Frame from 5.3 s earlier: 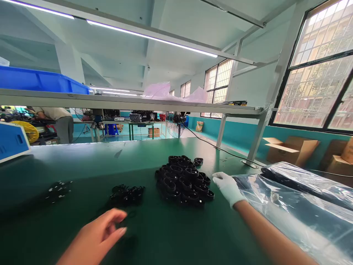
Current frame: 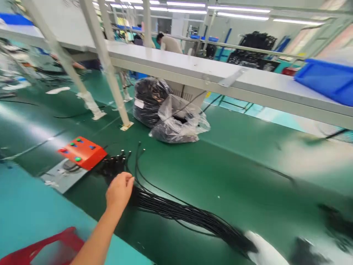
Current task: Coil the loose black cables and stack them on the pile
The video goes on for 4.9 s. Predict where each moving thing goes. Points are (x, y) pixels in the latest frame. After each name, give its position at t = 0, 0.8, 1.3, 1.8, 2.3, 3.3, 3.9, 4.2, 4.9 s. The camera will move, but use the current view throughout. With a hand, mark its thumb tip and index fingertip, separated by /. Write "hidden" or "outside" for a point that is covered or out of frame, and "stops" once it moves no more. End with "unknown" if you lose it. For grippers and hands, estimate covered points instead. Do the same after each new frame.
bundle of long black cables: (174, 210) (190, 211) (211, 218) (221, 223) (209, 218) (206, 219) (211, 218) (212, 217) (224, 225)
left hand: (134, 180)/(134, 180) (229, 233)/(236, 222) (247, 237)/(253, 236) (253, 211)/(252, 212) (247, 243)/(252, 242) (253, 259)/(259, 264) (262, 237)/(264, 236) (266, 235)/(259, 227) (202, 212)/(205, 215)
right hand: (253, 252)/(244, 237) (308, 254)/(292, 246) outside/(287, 255) (327, 247)/(318, 244) (298, 261)/(287, 249) (326, 262)/(318, 264) outside outside (275, 246)/(264, 241)

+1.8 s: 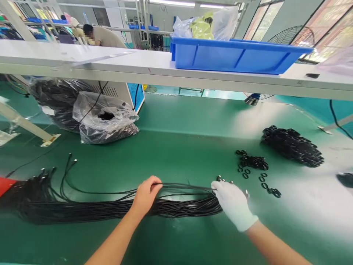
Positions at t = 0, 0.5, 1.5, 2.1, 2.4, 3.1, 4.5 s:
bundle of long black cables: (127, 208) (128, 207) (121, 210) (132, 206) (136, 204) (141, 207) (68, 221)
left hand: (160, 184)/(162, 185) (163, 213)/(166, 210) (162, 225)/(166, 226) (175, 202)/(178, 200) (182, 198)/(180, 194) (118, 205)/(122, 207) unknown
right hand: (214, 188)/(211, 188) (204, 207)/(198, 202) (214, 200)/(210, 203) (224, 226)/(220, 224) (224, 232)/(222, 222) (186, 204)/(182, 204) (80, 207)/(86, 199)

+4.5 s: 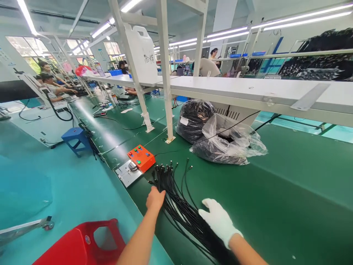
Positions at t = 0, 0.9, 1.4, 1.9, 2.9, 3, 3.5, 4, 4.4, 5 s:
bundle of long black cables: (190, 217) (209, 228) (232, 242) (241, 242) outside outside outside outside outside hidden
right hand: (203, 213)/(203, 205) (236, 228)/(230, 222) outside outside outside outside outside unknown

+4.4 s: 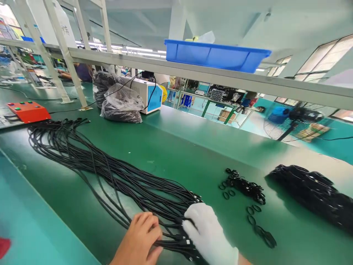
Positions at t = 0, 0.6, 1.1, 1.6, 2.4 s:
bundle of long black cables: (113, 171) (113, 200) (112, 194) (107, 193) (106, 191)
left hand: (156, 245)/(160, 243) (158, 260)/(166, 256) (121, 203)/(119, 195) (95, 192)/(90, 189) (96, 194)/(92, 193)
right hand: (188, 222)/(186, 223) (202, 207)/(198, 206) (169, 234)/(166, 216) (150, 229)/(146, 232) (140, 201)/(139, 203)

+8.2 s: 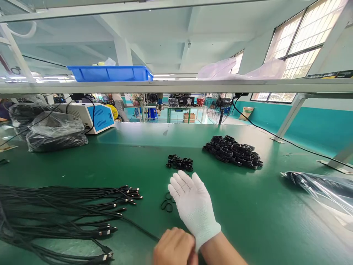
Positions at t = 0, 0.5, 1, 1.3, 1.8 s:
single black cable: (138, 227) (138, 227) (140, 228) (157, 244) (167, 234)
right hand: (196, 173)/(181, 171) (171, 181)/(170, 175) (200, 168)/(177, 168) (190, 174)/(172, 178) (157, 230)/(135, 245)

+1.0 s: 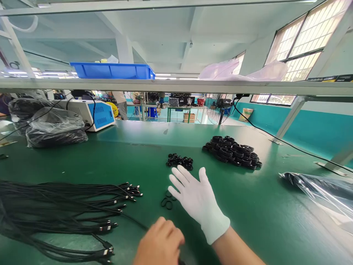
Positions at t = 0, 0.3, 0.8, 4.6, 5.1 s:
single black cable: (141, 225) (158, 240) (169, 230) (181, 210) (171, 229)
left hand: (174, 252)/(184, 253) (161, 245)/(168, 251) (164, 212)/(167, 218) (150, 215)/(153, 224) (157, 231)/(156, 232)
right hand: (202, 167)/(179, 166) (191, 172)/(173, 176) (159, 225)/(138, 240) (185, 205)/(173, 200) (163, 229)/(152, 233)

